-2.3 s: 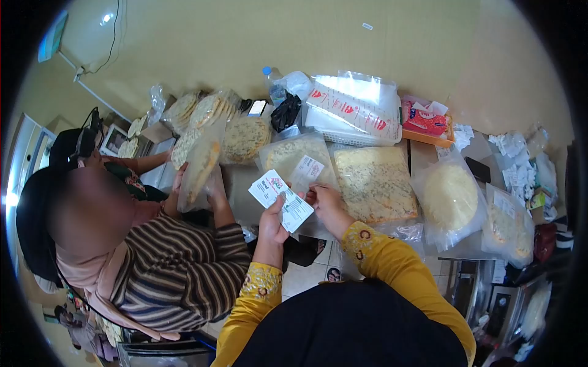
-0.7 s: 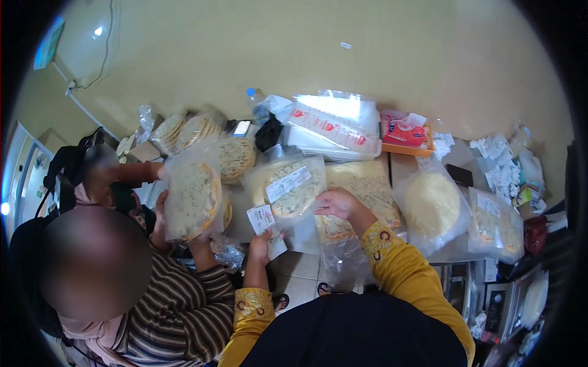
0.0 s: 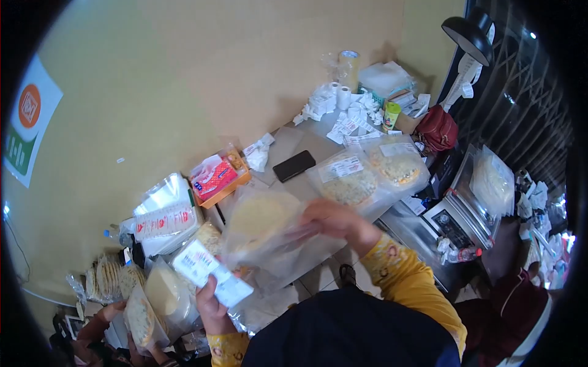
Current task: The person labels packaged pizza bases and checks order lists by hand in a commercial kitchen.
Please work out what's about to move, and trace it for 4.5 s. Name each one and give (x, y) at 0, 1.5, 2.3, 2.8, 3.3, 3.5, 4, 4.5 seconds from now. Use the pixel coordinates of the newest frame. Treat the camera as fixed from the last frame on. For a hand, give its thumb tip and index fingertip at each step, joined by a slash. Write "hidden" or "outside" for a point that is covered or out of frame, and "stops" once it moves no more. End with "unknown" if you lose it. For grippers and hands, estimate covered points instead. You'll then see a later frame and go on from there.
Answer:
stack of white Beef labels: (211, 273) (228, 313) (217, 327) (201, 313) (194, 312) stops
bagged round topped pizza: (266, 234) (352, 179) stops
single white product label: hidden hidden hidden (233, 303) (215, 290) (203, 275) (199, 272) (192, 263)
left hand: (209, 277)/(211, 257) (240, 316)/(237, 306) (208, 330)/(216, 318) (200, 309)/(207, 300) (190, 310)/(192, 298) (190, 310)/(193, 297) (192, 309)/(194, 298) (196, 310)/(198, 300)
right hand: (304, 219)/(293, 218) (250, 256)/(253, 250) (225, 316)/(226, 313) (236, 297)/(238, 297) (222, 287)/(224, 287) (211, 276)/(212, 275) (208, 278)/(209, 277) (198, 265)/(199, 265)

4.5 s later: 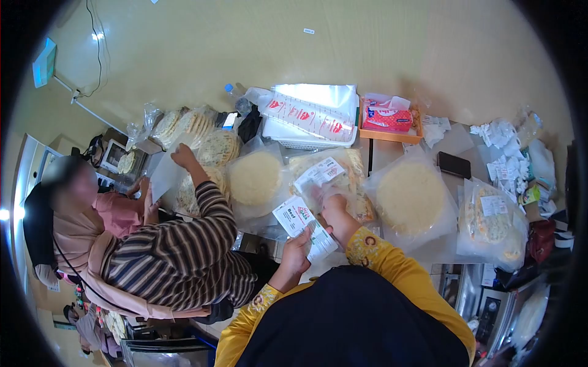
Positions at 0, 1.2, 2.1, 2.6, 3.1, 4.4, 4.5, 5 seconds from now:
stack of white Beef labels: (304, 228) (290, 235) (366, 240) (528, 226) (509, 243) (310, 244) (301, 245) (276, 259)
bagged round topped pizza: (323, 183) (322, 188) (413, 225) (534, 233) (514, 233) (516, 241) stops
single white product label: (319, 175) (319, 180) hidden hidden (514, 230) (523, 229) stops
left hand: (307, 228)/(313, 219) (294, 237)/(301, 231) (369, 250)/(373, 222) (528, 237)/(528, 230) (512, 249)/(511, 246) (324, 249)/(322, 238) (313, 251)/(311, 240) (286, 258)/(288, 252)
right hand: (325, 182)/(322, 181) (341, 196)/(353, 182) (452, 230)/(446, 221) (543, 248)/(543, 244) (523, 259)/(522, 256) (387, 244)/(390, 232) (354, 259)/(357, 246) (318, 261)/(320, 251)

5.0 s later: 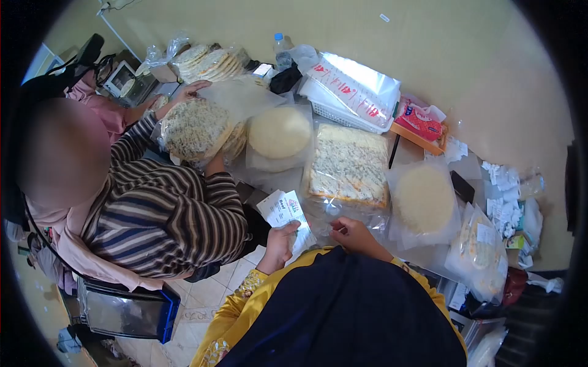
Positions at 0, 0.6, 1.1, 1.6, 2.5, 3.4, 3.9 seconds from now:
stack of white Beef labels: (286, 220) (334, 217) (340, 207) (336, 207) hidden (467, 237) (465, 234)
left hand: (298, 223)/(300, 217) (329, 221)/(344, 219) (339, 221)/(341, 212) (340, 233)/(342, 220) (398, 263)/(400, 250) (472, 252)/(465, 243) (473, 245)/(463, 238)
right hand: (332, 234)/(334, 224) (345, 217)/(344, 213) (358, 214)/(358, 199) (350, 222)/(350, 203) (403, 244)/(409, 230) (501, 213)/(500, 208) (500, 211)/(500, 205)

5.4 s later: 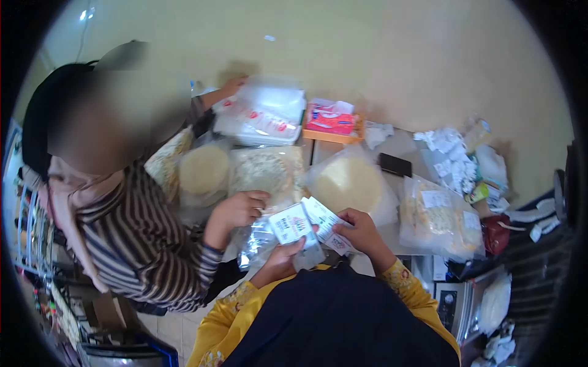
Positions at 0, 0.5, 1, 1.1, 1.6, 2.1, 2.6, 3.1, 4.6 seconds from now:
stack of white Beef labels: (294, 231) (310, 231) (317, 229) (309, 230) (226, 216) (225, 202) (231, 205) (220, 223) (470, 205)
bagged round topped pizza: (262, 177) (262, 177) (262, 177) (262, 177) (262, 177) (262, 177) (264, 179) (262, 183) (479, 216)
single white product label: hidden hidden hidden hidden (275, 245) (283, 196) (279, 178) (273, 179) hidden
small bunch of white labels: (329, 226) (391, 173) stops
left hand: (305, 239)/(316, 229) (325, 239)/(323, 225) (330, 235)/(327, 227) (318, 234)/(317, 227) (230, 214)/(239, 209) (225, 196)/(240, 191) (232, 201)/(247, 197) (223, 222)/(233, 218) (473, 216)/(474, 212)
right hand: (337, 226)/(338, 220) (395, 166)/(402, 158) (333, 221)/(333, 217) (326, 222)/(326, 218) (273, 238)/(275, 240) (275, 200)/(278, 200) (267, 182)/(262, 185) (295, 198)/(303, 192) (508, 229)/(509, 231)

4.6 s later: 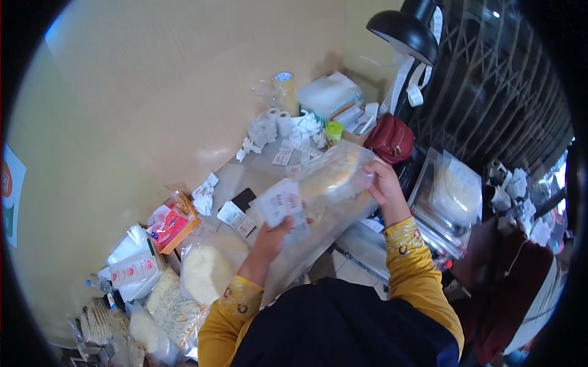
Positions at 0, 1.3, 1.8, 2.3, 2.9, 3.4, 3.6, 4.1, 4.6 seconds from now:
stack of white Beef labels: (281, 209) (209, 315) (172, 357) (180, 342) (223, 297) (224, 290) (218, 296) (197, 338) (190, 358)
bagged round topped pizza: (331, 176) (296, 209) stops
left hand: (292, 218)/(298, 204) (220, 319)/(219, 307) (181, 358)/(176, 350) (190, 347)/(187, 338) (235, 306)/(230, 293) (237, 300)/(232, 286) (232, 307)/(226, 295) (205, 342)/(205, 335) (201, 363)/(198, 355)
right hand: (367, 163)/(369, 163) (248, 258)/(248, 247) (185, 347)/(183, 338) (194, 343)/(190, 336) (239, 295)/(236, 286) (241, 282)/(239, 275) (236, 293)/(232, 286) (211, 339)/(209, 332) (200, 355)/(199, 351)

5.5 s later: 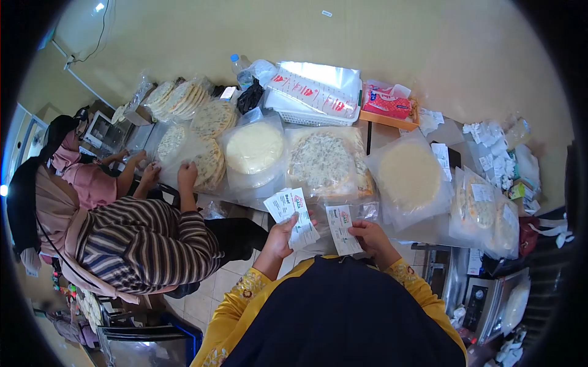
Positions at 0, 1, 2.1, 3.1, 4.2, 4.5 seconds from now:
stack of white Beef labels: (291, 217) (281, 197) (275, 214) (362, 190) (470, 221) (463, 211)
bagged round topped pizza: (322, 163) (322, 163) (327, 167) (416, 200) (485, 202) (491, 205)
single white product label: (343, 229) (331, 194) (323, 161) hidden (488, 198) (496, 197)
left hand: (295, 215)/(303, 207) (282, 192)/(294, 185) (277, 214)/(286, 207) (360, 196)/(366, 173) (472, 228)/(470, 226) (466, 223)/(467, 216)
right hand: (348, 229)/(348, 226) (340, 200)/(341, 200) (366, 184)/(371, 180) (460, 205)/(451, 203) (500, 232)/(500, 235) (510, 228)/(513, 228)

